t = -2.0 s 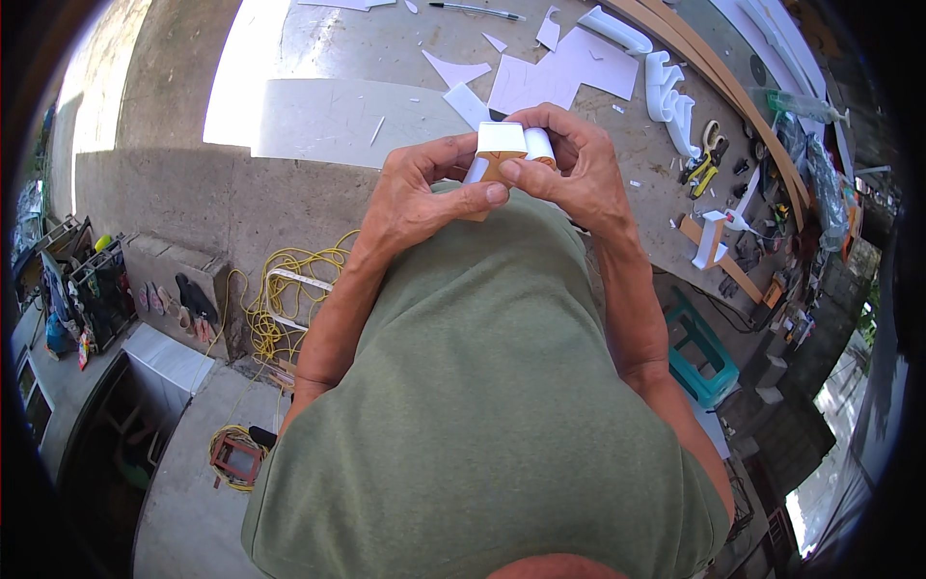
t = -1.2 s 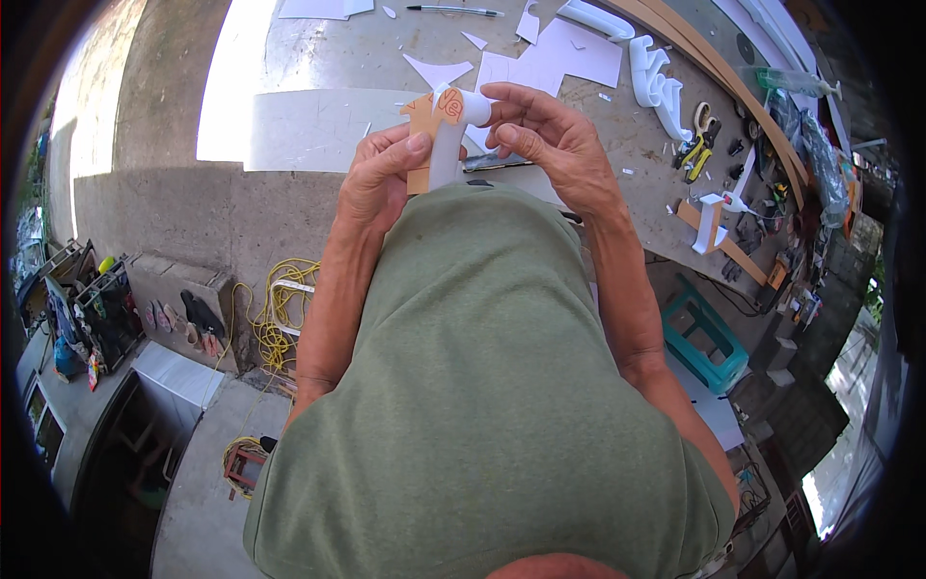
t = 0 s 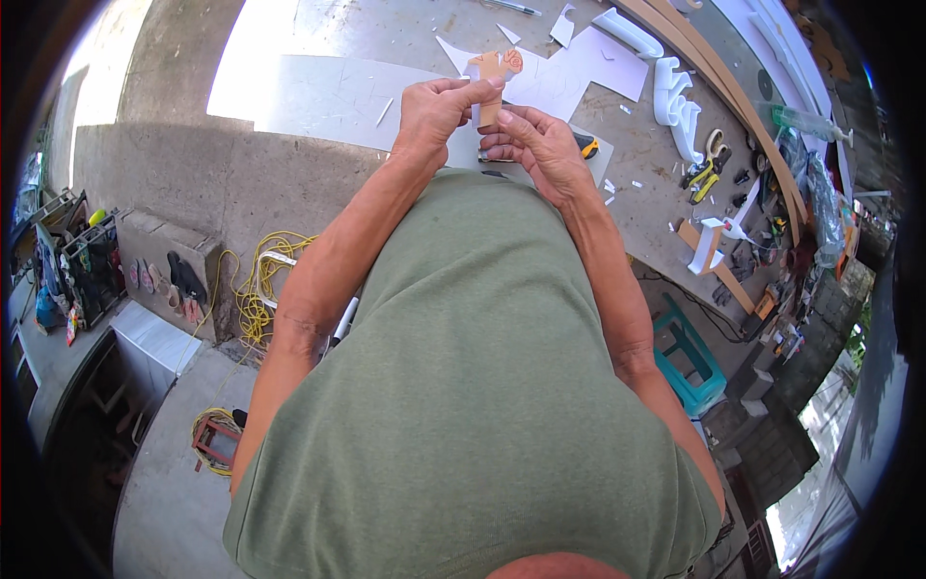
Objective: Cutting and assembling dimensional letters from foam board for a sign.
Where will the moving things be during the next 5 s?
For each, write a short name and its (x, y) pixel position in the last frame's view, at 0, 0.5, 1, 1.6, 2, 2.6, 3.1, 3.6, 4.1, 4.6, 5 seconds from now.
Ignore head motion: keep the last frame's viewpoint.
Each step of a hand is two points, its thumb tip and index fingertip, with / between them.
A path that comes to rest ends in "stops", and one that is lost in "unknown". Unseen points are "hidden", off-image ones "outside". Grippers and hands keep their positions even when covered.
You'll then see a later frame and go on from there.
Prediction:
brown-faced foam letter r: (492, 81) (498, 77) (528, 61) (564, 46) (558, 50) (664, 11) (708, 7) outside outside hidden hidden
left hand: (496, 84)/(484, 91) (498, 81)/(489, 84) (534, 71)/(518, 63) (572, 53)/(557, 49) (555, 56)/(550, 54) (463, 34)/(462, 36) (481, 29)/(480, 32) outside outside (359, 31)/(352, 20) (389, 145)/(380, 105)
right hand: (502, 112)/(488, 115) (500, 111)/(493, 106) (505, 99)/(526, 87) (539, 73)/(560, 65) (557, 73)/(545, 69) (667, 24)/(655, 23) (709, 18)/(700, 18) outside outside outside outside

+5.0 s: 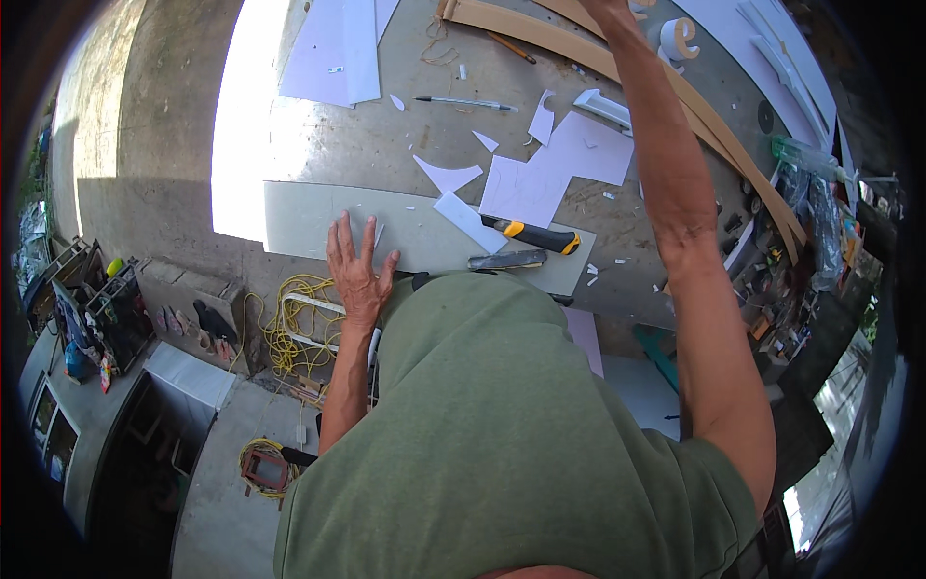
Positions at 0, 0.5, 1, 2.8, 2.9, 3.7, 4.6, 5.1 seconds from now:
L-shaped white foam board sheet: (547, 171) (547, 171) (560, 171) (395, 213) (395, 213) (399, 208) (396, 226) (396, 223)
white rectangular foam strip: (469, 223) (469, 223) (469, 223) (469, 223) (469, 223) (469, 223) (576, 177) (585, 171)
flat dark gray sanding bar: (508, 261) (508, 261) (502, 252) (566, 209) stops
left hand: (387, 251)/(372, 218) (389, 136)/(389, 119) (507, 177)/(504, 141) (406, 243)/(375, 211) (408, 247)/(376, 213) (432, 256)/(396, 221) (435, 252)/(382, 219) (434, 249)/(381, 219)
right hand: outside (502, 256)/(523, 226) (518, 255)/(524, 240) (542, 235)/(549, 203) (541, 234)/(549, 203) (546, 175)/(547, 168) (593, 171)/(602, 148) (597, 167)/(628, 135)

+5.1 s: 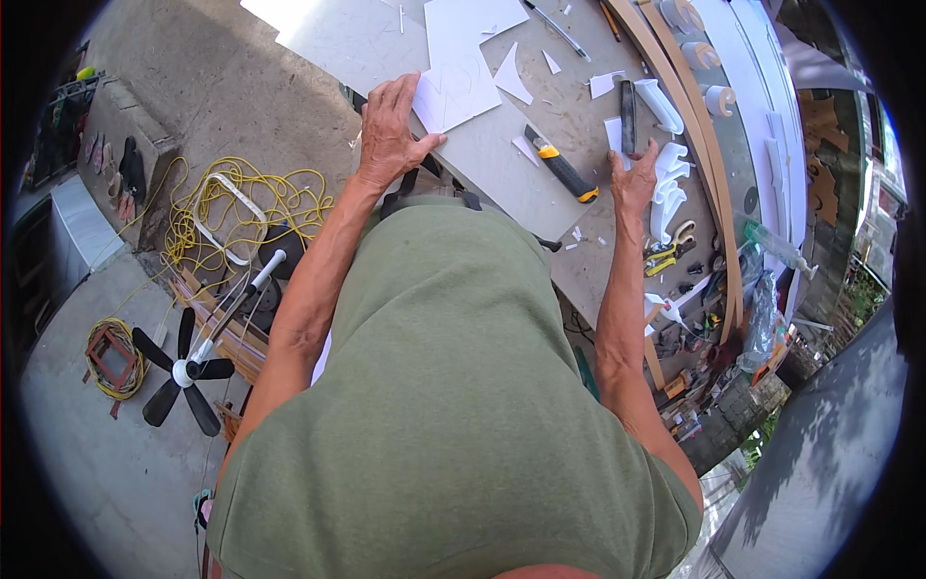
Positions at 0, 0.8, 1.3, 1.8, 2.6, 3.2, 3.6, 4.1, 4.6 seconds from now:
white rectangular foam strip: (615, 138) (498, 128) (460, 124) (452, 105) stops
left hand: (439, 136)/(416, 73) (443, 131)/(424, 73) (456, 129)/(434, 73) stops
right hand: (612, 154)/(650, 140) (512, 134)/(518, 119) (463, 151)/(478, 116) (455, 153)/(469, 121) stops

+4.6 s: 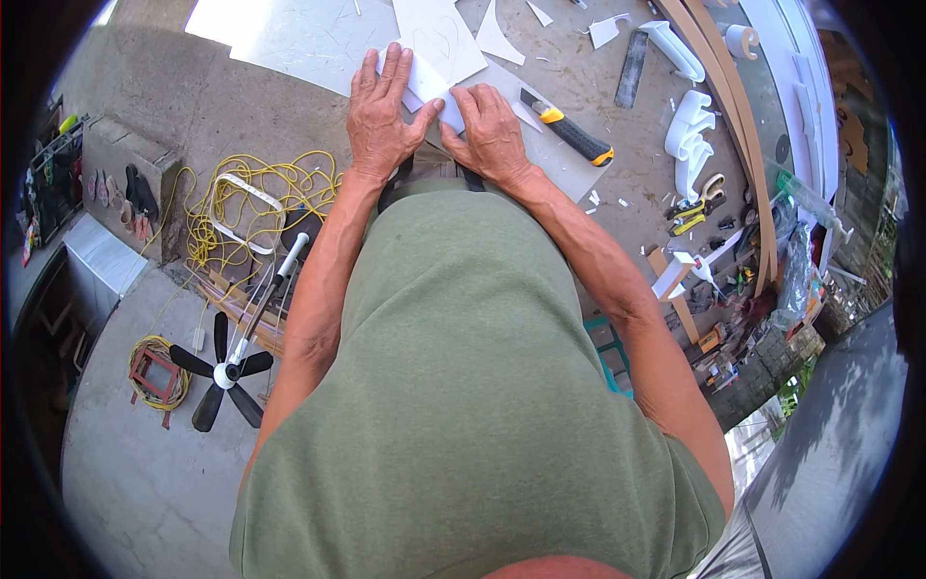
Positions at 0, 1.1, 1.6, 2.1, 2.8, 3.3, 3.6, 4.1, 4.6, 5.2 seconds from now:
yellow and black utility knife: (572, 132) (559, 118) (467, 93) (457, 90) (450, 87) (449, 89) (451, 92) (456, 97) (465, 108) (499, 116)
right hand: (448, 127)/(456, 94) (554, 136)/(568, 109) (470, 114)/(481, 101) (461, 113)/(475, 103) (453, 114)/(472, 110) (455, 124)/(470, 114) (462, 131)/(472, 116) (464, 132)/(478, 126) (481, 146)/(487, 135) (492, 143)/(511, 144)

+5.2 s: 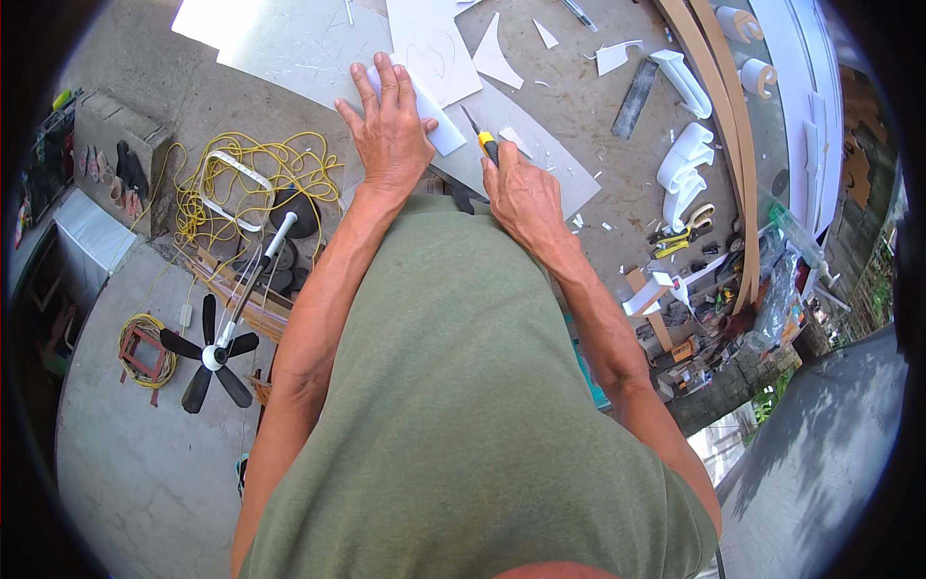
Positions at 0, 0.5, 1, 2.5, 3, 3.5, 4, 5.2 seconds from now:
L-shaped white foam board sheet: (430, 46) (430, 46) (430, 46) (430, 46) (446, 56) (423, 38) (435, 41) (433, 39)
white rectangular foam strip: (435, 116) (427, 108) hidden (434, 108) (561, 106) (456, 106) (449, 115) (445, 112)
yellow and black utility knife: (489, 145) (453, 109) (449, 108) (466, 125) (585, 133) (490, 123) (507, 112) (488, 91)
right hand: (480, 164)/(500, 166) (450, 130)/(472, 129) (447, 127)/(466, 125) (450, 154)/(477, 124) (543, 141)/(573, 139) (463, 148)/(493, 126) (479, 115)/(495, 120) (464, 99)/(487, 90)

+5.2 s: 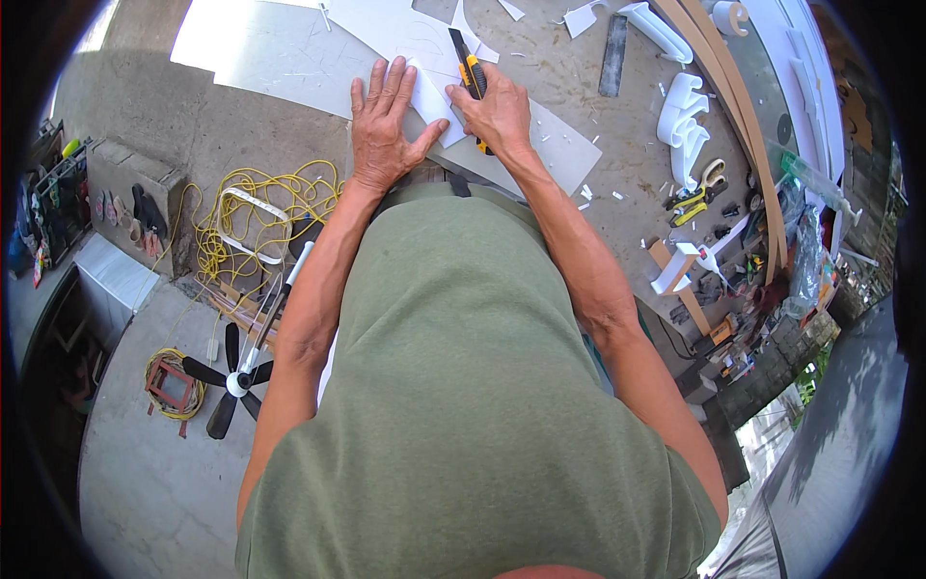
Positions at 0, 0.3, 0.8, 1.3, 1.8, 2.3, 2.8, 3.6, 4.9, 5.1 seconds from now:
yellow and black utility knife: (472, 78) (471, 78) (487, 105) (481, 104) (479, 103) (458, 100) (453, 97) (446, 98) (467, 131) (478, 139)
right hand: (449, 88)/(471, 78) (448, 87)/(470, 79) (462, 119)/(478, 112) (461, 119)/(477, 109) (459, 120)/(476, 107) (452, 114)/(471, 113) (449, 109)/(468, 111) (443, 126)/(464, 115) (477, 154)/(485, 150) (483, 160)/(494, 156)

